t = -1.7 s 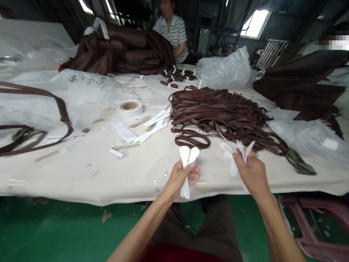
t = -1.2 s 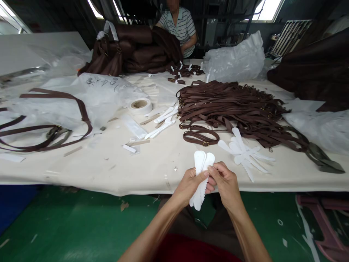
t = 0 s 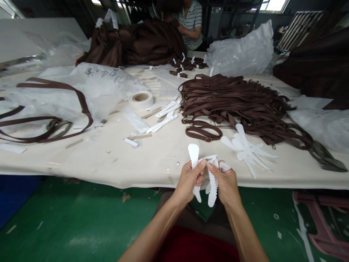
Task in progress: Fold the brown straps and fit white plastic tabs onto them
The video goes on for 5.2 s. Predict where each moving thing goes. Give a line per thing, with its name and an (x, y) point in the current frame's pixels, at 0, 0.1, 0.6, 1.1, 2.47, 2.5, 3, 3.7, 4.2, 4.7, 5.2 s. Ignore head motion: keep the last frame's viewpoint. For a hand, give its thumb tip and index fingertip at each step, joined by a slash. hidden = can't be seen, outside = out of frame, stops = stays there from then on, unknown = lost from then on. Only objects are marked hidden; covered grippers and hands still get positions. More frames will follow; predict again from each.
bunch of white plastic tabs: (203, 170) (203, 172) (185, 155) (198, 159) (196, 165) (196, 165) (193, 166) (194, 165) (209, 155) (210, 147) (206, 158)
left hand: (206, 160)/(201, 171) (209, 161)/(201, 171) (197, 150)/(188, 155) (209, 157)/(203, 162) (202, 156)/(203, 162) (203, 157)/(204, 163) (200, 155)/(199, 166) (202, 157)/(202, 166) (217, 148)/(218, 157) (218, 139)/(222, 144) (212, 149)/(214, 151)
right hand: (209, 165)/(214, 172) (208, 165)/(213, 170) (229, 158)/(229, 167) (209, 164)/(210, 169) (213, 157)/(214, 164) (210, 158)/(212, 165) (219, 156)/(220, 162) (210, 156)/(211, 165) (236, 152)/(233, 150) (247, 138)/(255, 130) (208, 160)/(208, 165)

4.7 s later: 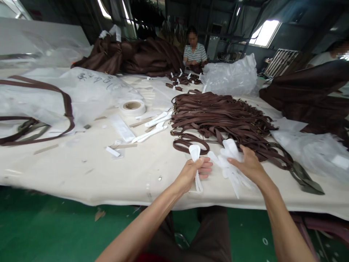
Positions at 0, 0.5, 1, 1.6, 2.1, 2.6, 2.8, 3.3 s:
bunch of white plastic tabs: (196, 164) (190, 177) (172, 181) (174, 178) (186, 180) (193, 178) (187, 181) (192, 184)
left hand: (204, 157)/(209, 161) (196, 168)/(199, 169) (177, 173)/(178, 179) (179, 170)/(184, 175) (180, 171)/(176, 177) (178, 168)/(183, 176) (182, 168)/(187, 176) (183, 168)/(182, 176)
right hand: (233, 157)/(241, 150) (191, 179)/(191, 184) (206, 177)/(208, 184) (201, 178)/(201, 180) (194, 181)/(196, 179) (192, 180)/(191, 179) (185, 181)/(186, 177) (187, 188)/(188, 188)

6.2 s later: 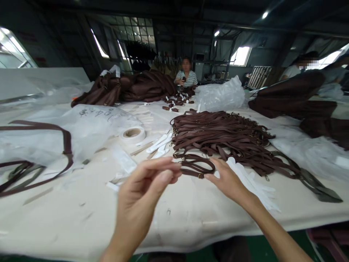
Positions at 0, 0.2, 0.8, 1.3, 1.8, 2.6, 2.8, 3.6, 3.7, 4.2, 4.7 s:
brown strap with brass buckle: (195, 166) (195, 167) (198, 167) (194, 182) (192, 164) (199, 171) (221, 181) (211, 178) (210, 177) (189, 188) (197, 205)
white plastic tab: hidden hidden hidden hidden hidden (239, 152) (238, 172) (234, 250) (235, 253) hidden hidden
right hand: (208, 173)/(208, 157) (199, 177)/(205, 155) (202, 175)/(201, 158) (197, 187)/(191, 176) (250, 178)/(246, 176) (242, 158)/(241, 161) unknown

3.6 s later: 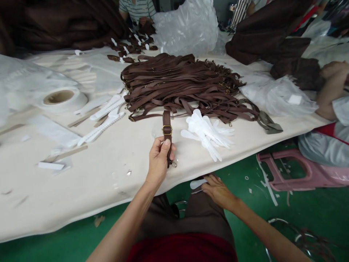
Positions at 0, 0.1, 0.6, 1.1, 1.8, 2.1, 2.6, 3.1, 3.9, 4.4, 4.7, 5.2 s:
brown strap with brass buckle: (167, 135) (166, 135) (136, 151) (141, 166) (132, 169) (142, 170) (158, 159) (157, 160) (155, 161) (152, 168) (158, 165) outside
white plastic tab: hidden hidden hidden (164, 175) (146, 189) (150, 190) (154, 176) (149, 171) (153, 168) (150, 159) (154, 155) outside
left hand: (170, 141)/(170, 142) (168, 141)/(167, 142) (141, 151)/(144, 151) (132, 176)/(144, 175) (125, 178)/(131, 183) (134, 178)/(134, 181) (148, 168)/(155, 164) (146, 166)/(147, 161) (144, 168)/(149, 164) unknown
right hand: (207, 188)/(204, 192) (209, 191)/(205, 194) (214, 130)/(206, 129) (159, 154)/(163, 158) (144, 174)/(149, 176) (144, 176)/(149, 176) (150, 182)/(156, 188) (148, 167)/(153, 175) (158, 159)/(155, 160) (149, 145)/(150, 150) (152, 142)/(156, 147) outside

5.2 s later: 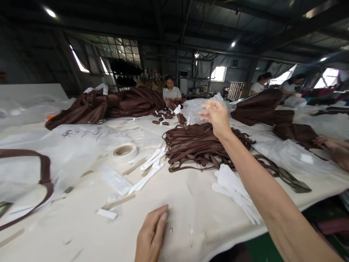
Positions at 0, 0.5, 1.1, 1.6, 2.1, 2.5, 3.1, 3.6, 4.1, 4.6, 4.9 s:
brown strap with brass buckle: hidden hidden hidden hidden (210, 124) (215, 83) (222, 102) (197, 120) (205, 114) (210, 114) (207, 110)
bunch of white plastic tabs: (236, 190) (231, 186) (225, 186) stops
left hand: (164, 218)/(168, 210) (176, 196)/(179, 196) (191, 141)/(192, 139) (191, 142)/(191, 140) (200, 132)/(198, 123) (221, 76)/(208, 90) (220, 103)/(205, 117) (237, 62)/(228, 103) (196, 160)/(201, 163) (194, 171)/(195, 171) (194, 172)/(196, 175)
right hand: (204, 108)/(204, 110) (233, 195)/(235, 182) (226, 147)/(222, 146) (224, 137)/(219, 138) (222, 122)/(219, 124) (220, 92)/(218, 87) (241, 100)/(241, 106) (218, 102)/(218, 100) (213, 37)/(213, 59) (218, 34)/(218, 55) (219, 19)/(211, 50)

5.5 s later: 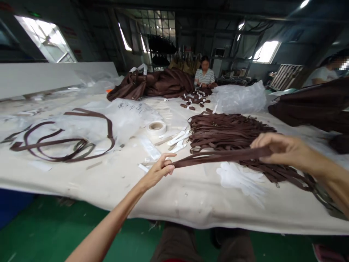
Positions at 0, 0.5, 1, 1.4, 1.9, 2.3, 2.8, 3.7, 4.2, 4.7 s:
brown strap with brass buckle: (217, 156) (197, 187) (186, 186) (190, 188) (175, 186) (175, 185) (182, 183) (185, 169) (189, 167) (191, 169)
left hand: (175, 166)/(178, 160) (165, 183)/(169, 182) (165, 181)/(170, 180) (166, 181)/(170, 182) (172, 180)/(173, 182) (170, 179)/(174, 181) (174, 185)/(176, 178) (179, 173)/(178, 172) (191, 172)/(189, 177) (192, 173)/(191, 178)
right hand: (256, 156)/(258, 153) (222, 202)/(219, 182) (204, 194)/(193, 190) (196, 192)/(197, 195) (192, 182)/(191, 187) (191, 182)/(188, 187) (190, 181)/(186, 181) (240, 177)/(238, 177) (240, 178)/(240, 178) (243, 172)/(241, 175)

